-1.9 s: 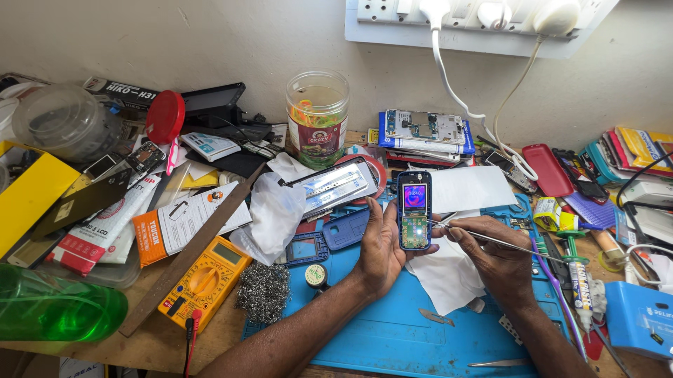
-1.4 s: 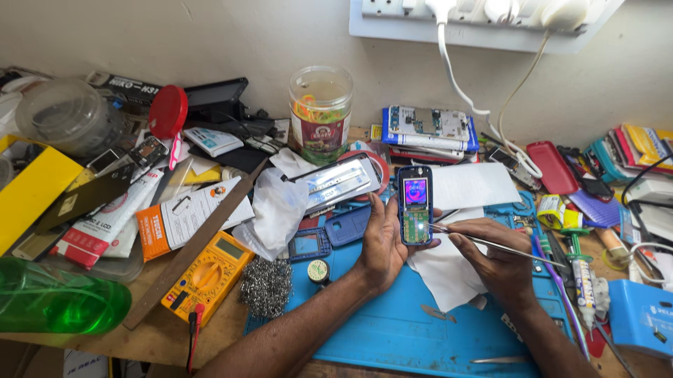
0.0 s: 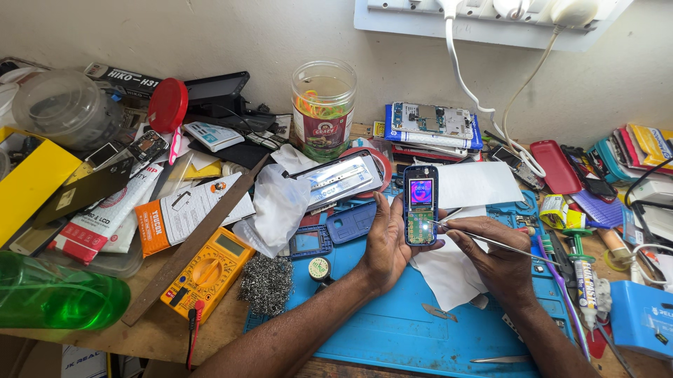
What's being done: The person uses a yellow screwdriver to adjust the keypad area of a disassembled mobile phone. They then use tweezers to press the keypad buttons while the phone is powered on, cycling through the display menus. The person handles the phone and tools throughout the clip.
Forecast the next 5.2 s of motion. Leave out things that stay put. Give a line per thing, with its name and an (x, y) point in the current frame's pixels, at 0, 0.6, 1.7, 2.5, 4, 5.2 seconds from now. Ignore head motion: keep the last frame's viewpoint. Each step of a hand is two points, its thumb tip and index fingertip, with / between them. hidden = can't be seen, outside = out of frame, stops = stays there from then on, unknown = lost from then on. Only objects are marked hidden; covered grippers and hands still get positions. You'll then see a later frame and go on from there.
right hand: (453, 236)/(450, 223) (445, 250)/(442, 236) (462, 232)/(461, 222) (459, 233)/(457, 223) (451, 239)/(449, 225) (445, 251)/(442, 238)

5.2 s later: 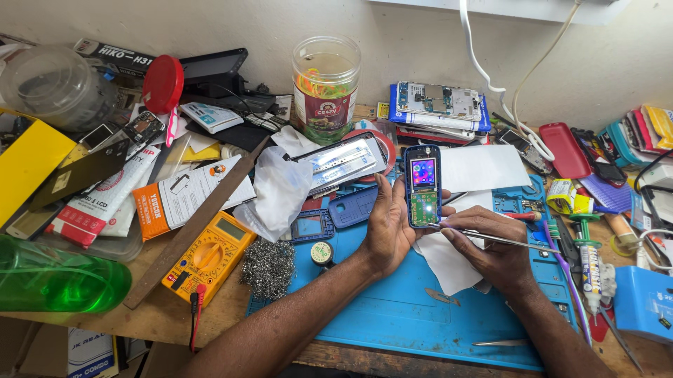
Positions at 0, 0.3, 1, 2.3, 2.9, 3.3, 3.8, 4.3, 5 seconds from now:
right hand: (447, 235)/(445, 222) (447, 234)/(444, 220) (458, 225)/(457, 213) (458, 226)/(457, 213) (447, 235)/(445, 222) stops

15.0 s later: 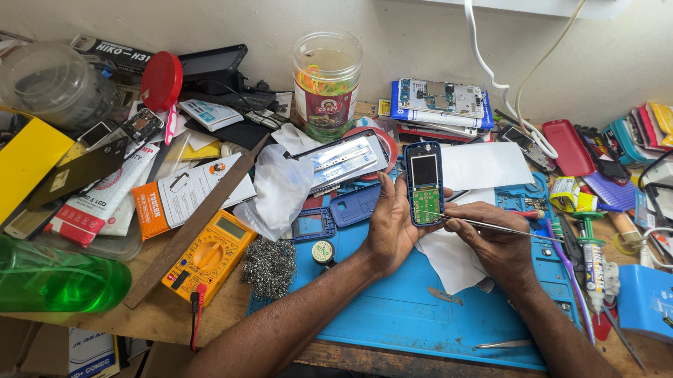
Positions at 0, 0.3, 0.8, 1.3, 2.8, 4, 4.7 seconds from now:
long metal tweezers: (497, 228) (505, 222) (515, 222) (512, 218) (506, 223) (501, 226) (501, 227)
right hand: (454, 224)/(447, 211) (465, 217)/(458, 207) (469, 212)/(466, 203) (468, 211)/(463, 202) (462, 217)/(460, 205) (459, 219)/(458, 206) (457, 221)/(456, 206)

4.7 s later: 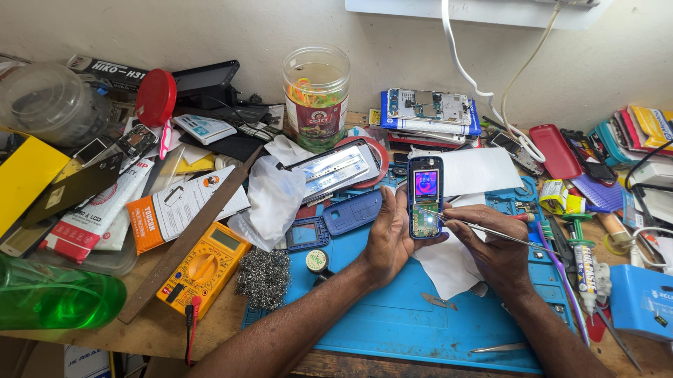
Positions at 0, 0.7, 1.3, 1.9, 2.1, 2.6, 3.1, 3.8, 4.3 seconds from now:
right hand: (450, 227)/(448, 212) (452, 226)/(451, 212) (462, 218)/(458, 209) (461, 220)/(458, 211) (450, 231)/(448, 219) stops

